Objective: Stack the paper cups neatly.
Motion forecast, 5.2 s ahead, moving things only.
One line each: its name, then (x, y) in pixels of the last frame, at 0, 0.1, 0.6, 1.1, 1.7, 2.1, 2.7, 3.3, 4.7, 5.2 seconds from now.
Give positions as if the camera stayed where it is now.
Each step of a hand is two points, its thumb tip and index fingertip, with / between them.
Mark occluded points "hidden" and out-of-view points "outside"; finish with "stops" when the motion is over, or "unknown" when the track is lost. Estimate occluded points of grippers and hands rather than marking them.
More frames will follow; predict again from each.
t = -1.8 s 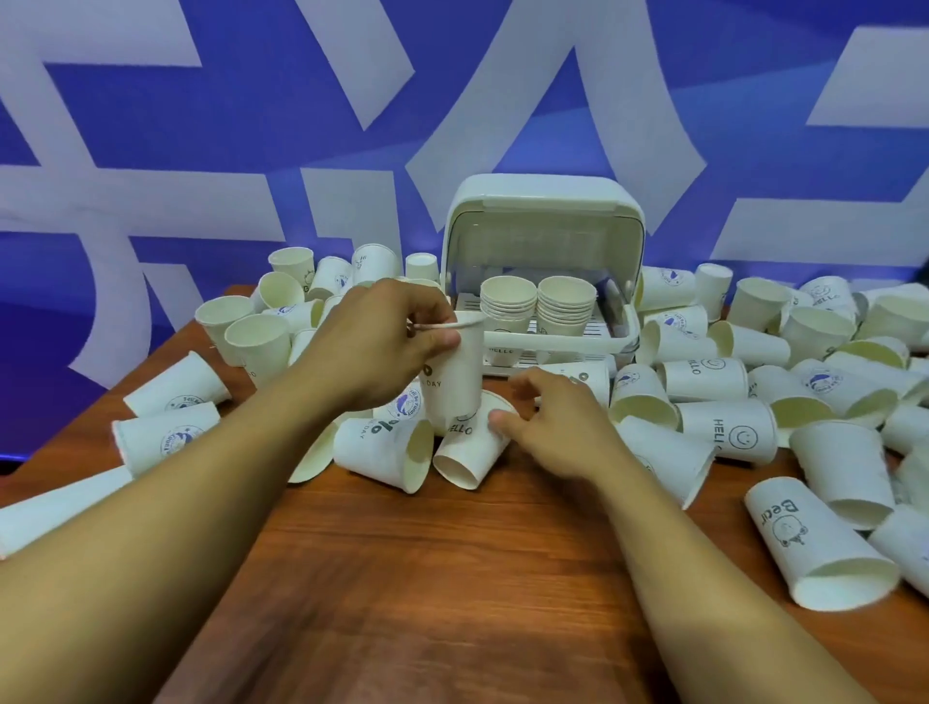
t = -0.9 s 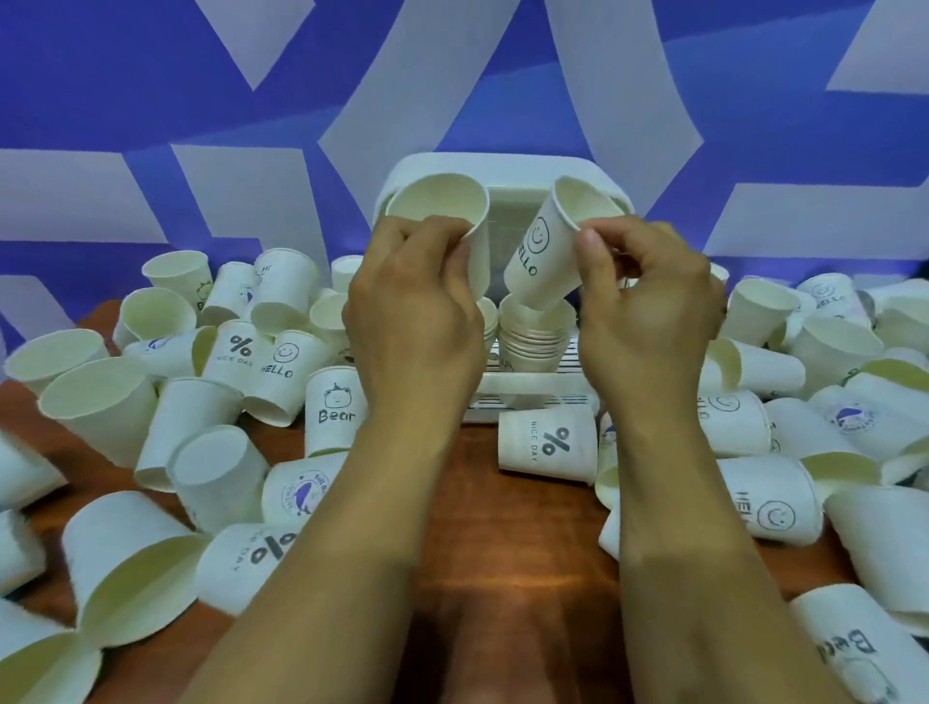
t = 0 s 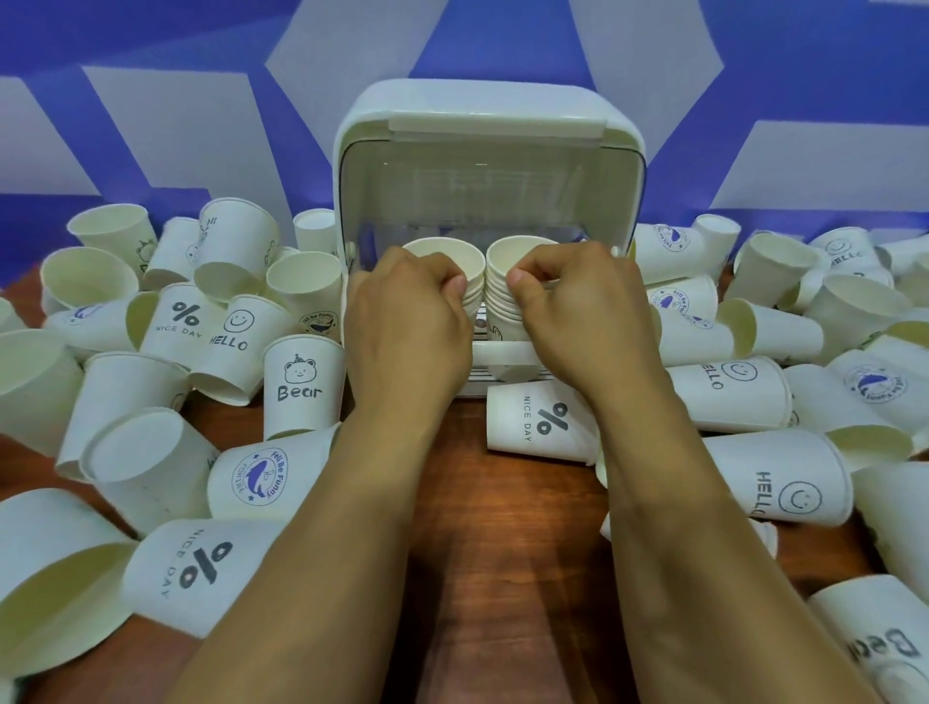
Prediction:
white paper cup with % print: (447, 264) (448, 265) (464, 287) (464, 287) (464, 287) (464, 287) (464, 287) (464, 287) hidden hidden
white paper cup with % print: (541, 421) (541, 421) (541, 421) (541, 421) (564, 421) (553, 403) (457, 183) (438, 218) (462, 265) (470, 264)
white paper cup with blue dolphin logo: (638, 439) (638, 439) (638, 439) (638, 439) (618, 466) (629, 439) (594, 272) (588, 163) (541, 264) (526, 263)
left hand: (452, 268)/(458, 273) (454, 271)/(459, 274) (468, 262)/(463, 246) (586, 424)/(648, 391) (532, 421)/(558, 401) (541, 383)/(554, 349) (449, 198)/(450, 181) (433, 213)/(440, 219) (436, 284)/(456, 264) (434, 292)/(460, 260)
right hand: (518, 266)/(509, 279) (519, 267)/(508, 280) (506, 243)/(519, 233) (662, 255)/(657, 267) (609, 453)/(578, 398) (608, 389)/(590, 360) (688, 247)/(681, 274) (596, 228)/(602, 215) (536, 283)/(534, 313) (531, 280)/(525, 285)

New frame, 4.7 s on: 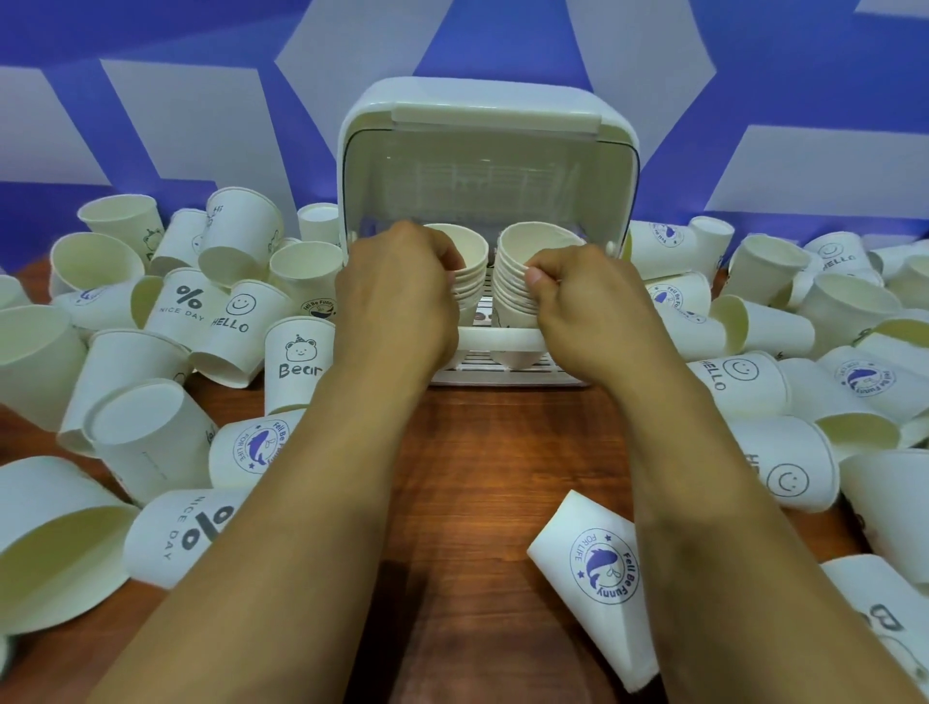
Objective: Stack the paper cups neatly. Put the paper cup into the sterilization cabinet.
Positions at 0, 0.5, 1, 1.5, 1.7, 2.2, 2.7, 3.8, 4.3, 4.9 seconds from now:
white paper cup with blue dolphin logo: (598, 581) (598, 581) (598, 581) (656, 633) (638, 613) (694, 664) (692, 588) (420, 371) (424, 220) (446, 196)
white Bear paper cup: (880, 610) (880, 610) (880, 610) (880, 610) (868, 598) (839, 569) (804, 539) (564, 186) (524, 243) (529, 242)
left hand: (434, 269)/(454, 250) (432, 276)/(457, 246) (600, 433)/(610, 353) (592, 638)/(710, 552) (605, 656)/(707, 526) outside/(690, 574) (652, 618)/(635, 582) (419, 420)/(416, 410) (428, 260)/(433, 236) (450, 233)/(453, 229)
right hand: (532, 269)/(529, 299) (527, 266)/(521, 274) (609, 180)/(581, 186) (675, 289)/(665, 290) outside outside outside (575, 158)/(573, 154) (531, 245)/(518, 269) (521, 247)/(508, 272)

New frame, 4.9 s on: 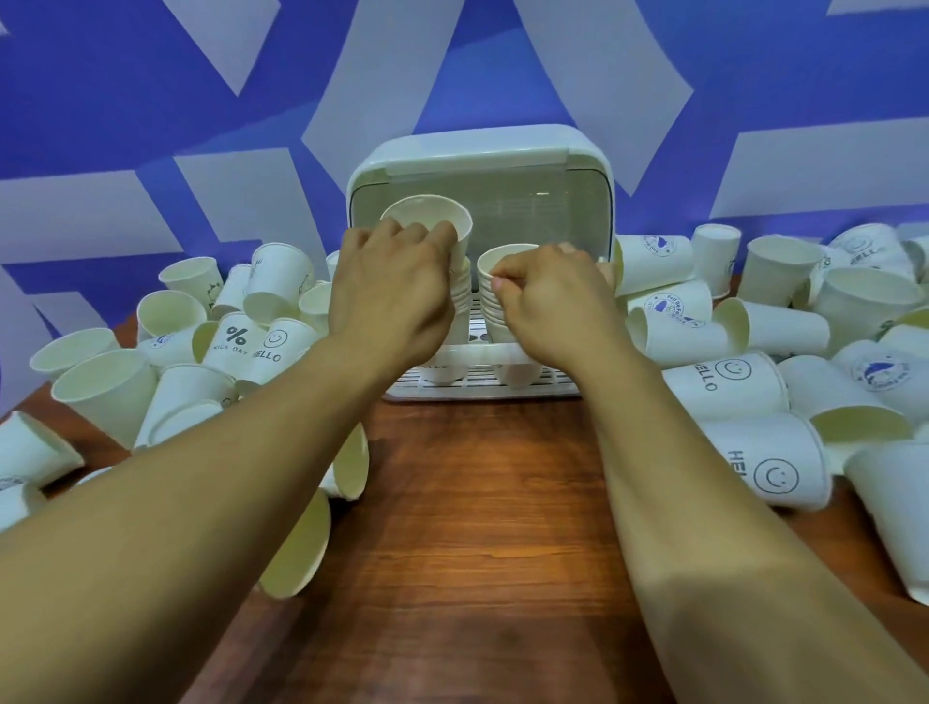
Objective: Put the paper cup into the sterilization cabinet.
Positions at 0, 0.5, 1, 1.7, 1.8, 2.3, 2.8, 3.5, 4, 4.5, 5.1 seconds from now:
white paper cup with blue dolphin logo: (430, 232) (441, 272) (425, 271) (425, 271) (425, 271) (425, 271) (425, 271) (425, 271) (425, 271) (425, 271) hidden
white paper cup with % print: (295, 549) (295, 549) (295, 549) (295, 549) (295, 549) (283, 548) outside (459, 590) (439, 509) (342, 185) (440, 261)
white paper cup with blue dolphin logo: (345, 464) (345, 464) (345, 464) (345, 464) (345, 464) (355, 420) (380, 392) (398, 376) (404, 343) (508, 180) (503, 257)
left hand: (432, 263)/(436, 259) (449, 293)/(442, 299) (455, 289)/(442, 255) (271, 533)/(276, 506) (250, 542)/(272, 505) (240, 515)/(276, 506) (350, 573)/(371, 525) (456, 654)/(415, 543) (410, 527)/(387, 438) (324, 213)/(326, 190) (427, 288)/(449, 276)
right hand: (498, 269)/(492, 292) (498, 269)/(500, 300) (486, 257)/(483, 247) (298, 420)/(345, 406) (287, 442)/(342, 419) (334, 408)/(330, 378) (368, 373)/(360, 354) (400, 350)/(388, 335) (407, 328)/(398, 272) (528, 189)/(527, 164) (516, 279)/(498, 273)

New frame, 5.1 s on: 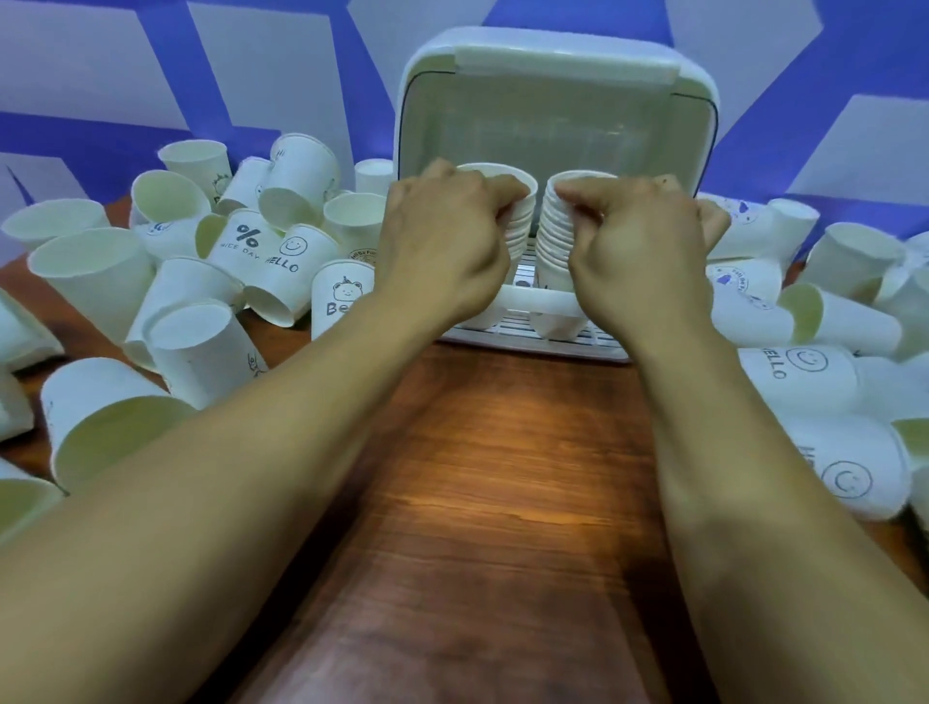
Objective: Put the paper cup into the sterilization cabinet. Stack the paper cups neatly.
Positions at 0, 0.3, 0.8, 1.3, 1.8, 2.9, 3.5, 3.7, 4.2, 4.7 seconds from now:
white paper cup with % print: outside outside outside outside outside outside (491, 57) (485, 86) (507, 176) (508, 182)
white paper cup with % print: (22, 501) (22, 501) (22, 501) (22, 501) outside (252, 18) (645, 68) (605, 138) (576, 170) (584, 180)
left hand: (487, 213)/(511, 205) (506, 213)/(523, 193) (353, 227)/(363, 115) outside outside outside (510, 63)/(515, 44) (503, 84)/(512, 65) (518, 186)/(532, 173) (512, 192)/(526, 162)
right hand: (596, 219)/(572, 209) (558, 231)/(555, 175) (372, 206)/(369, 120) outside outside (240, 44)/outside (674, 59)/(666, 12) (623, 127)/(600, 87) (576, 185)/(550, 165) (565, 176)/(546, 163)

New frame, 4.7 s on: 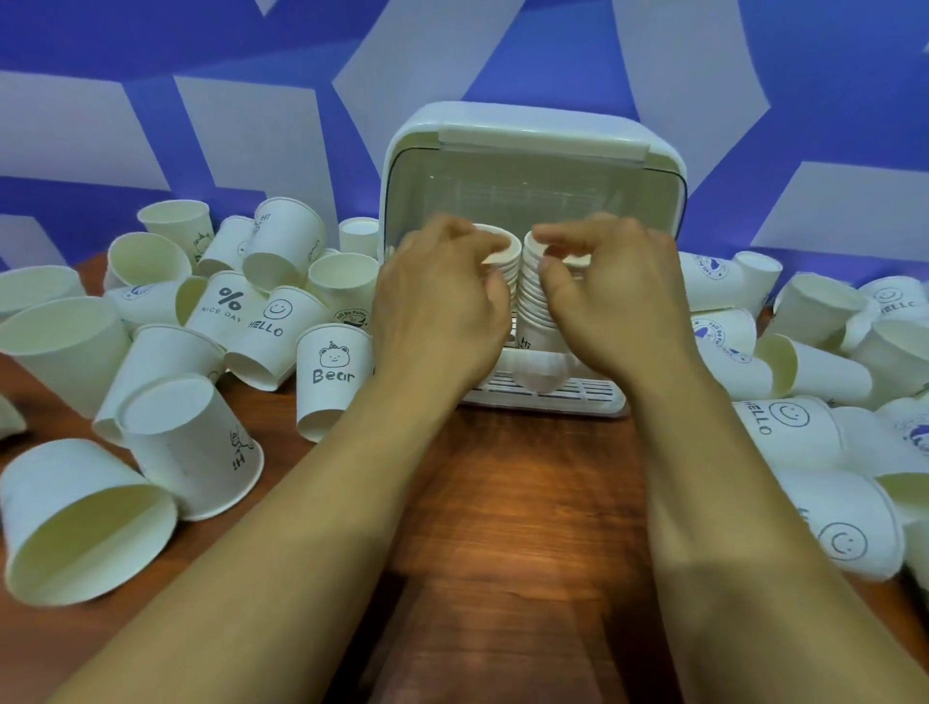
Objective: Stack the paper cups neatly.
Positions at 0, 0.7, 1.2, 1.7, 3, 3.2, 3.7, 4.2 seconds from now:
white HELLO smiley paper cup: (84, 521) (82, 529) (81, 535) (39, 552) (396, 167) (471, 79) (481, 160) (492, 222)
white paper cup with Hi cartoon: (190, 444) (190, 444) (190, 444) (211, 458) (529, 166) (638, 118) (591, 203) (569, 238)
left hand: (498, 261)/(511, 231) (99, 473)/(122, 445) outside outside (362, 139)/(358, 149) (473, 69)/(467, 77) (491, 154)/(494, 147) (499, 228)/(501, 235)
right hand: (550, 247)/(530, 233) (251, 368)/(258, 375) (195, 446)/(176, 396) (132, 484)/(177, 375) (570, 115)/(566, 144) (688, 83)/(665, 128) (600, 188)/(585, 212) (563, 241)/(551, 261)

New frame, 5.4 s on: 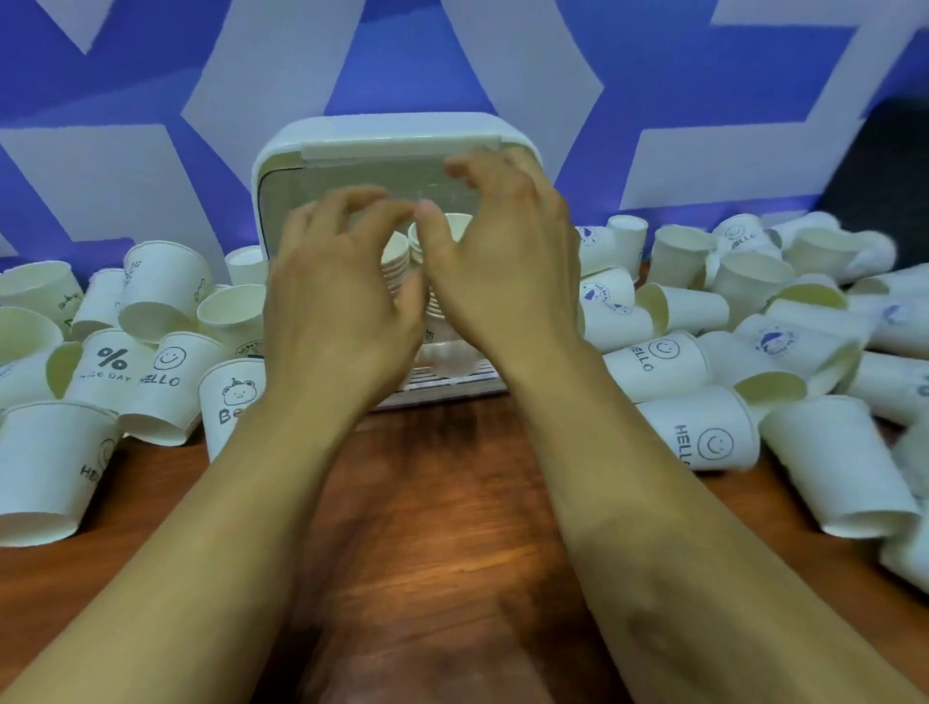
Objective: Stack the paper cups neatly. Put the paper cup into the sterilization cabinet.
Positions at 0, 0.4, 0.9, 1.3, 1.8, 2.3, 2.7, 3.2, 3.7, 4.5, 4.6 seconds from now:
white printed paper cup: hidden outside outside outside outside (623, 186) (299, 99) (332, 187) (368, 232) (386, 241) (387, 245)
white paper cup with blue dolphin logo: hidden outside outside outside outside (770, 242) (464, 108) (445, 184) (435, 221) (446, 230) (447, 233)
left hand: (411, 259)/(414, 206) (691, 411)/(698, 335) outside outside outside (605, 164)/(611, 145) (293, 100)/(316, 91) (325, 196)/(351, 163) (345, 256)/(384, 220) (391, 250)/(393, 232) (398, 243)/(391, 218)
right hand: (425, 195)/(444, 159) (722, 405)/(742, 345) outside outside outside (818, 265)/(822, 192) (480, 107)/(457, 54) (449, 176)/(423, 143) (445, 226)/(418, 214) (431, 258)/(429, 223) (421, 254)/(420, 199)

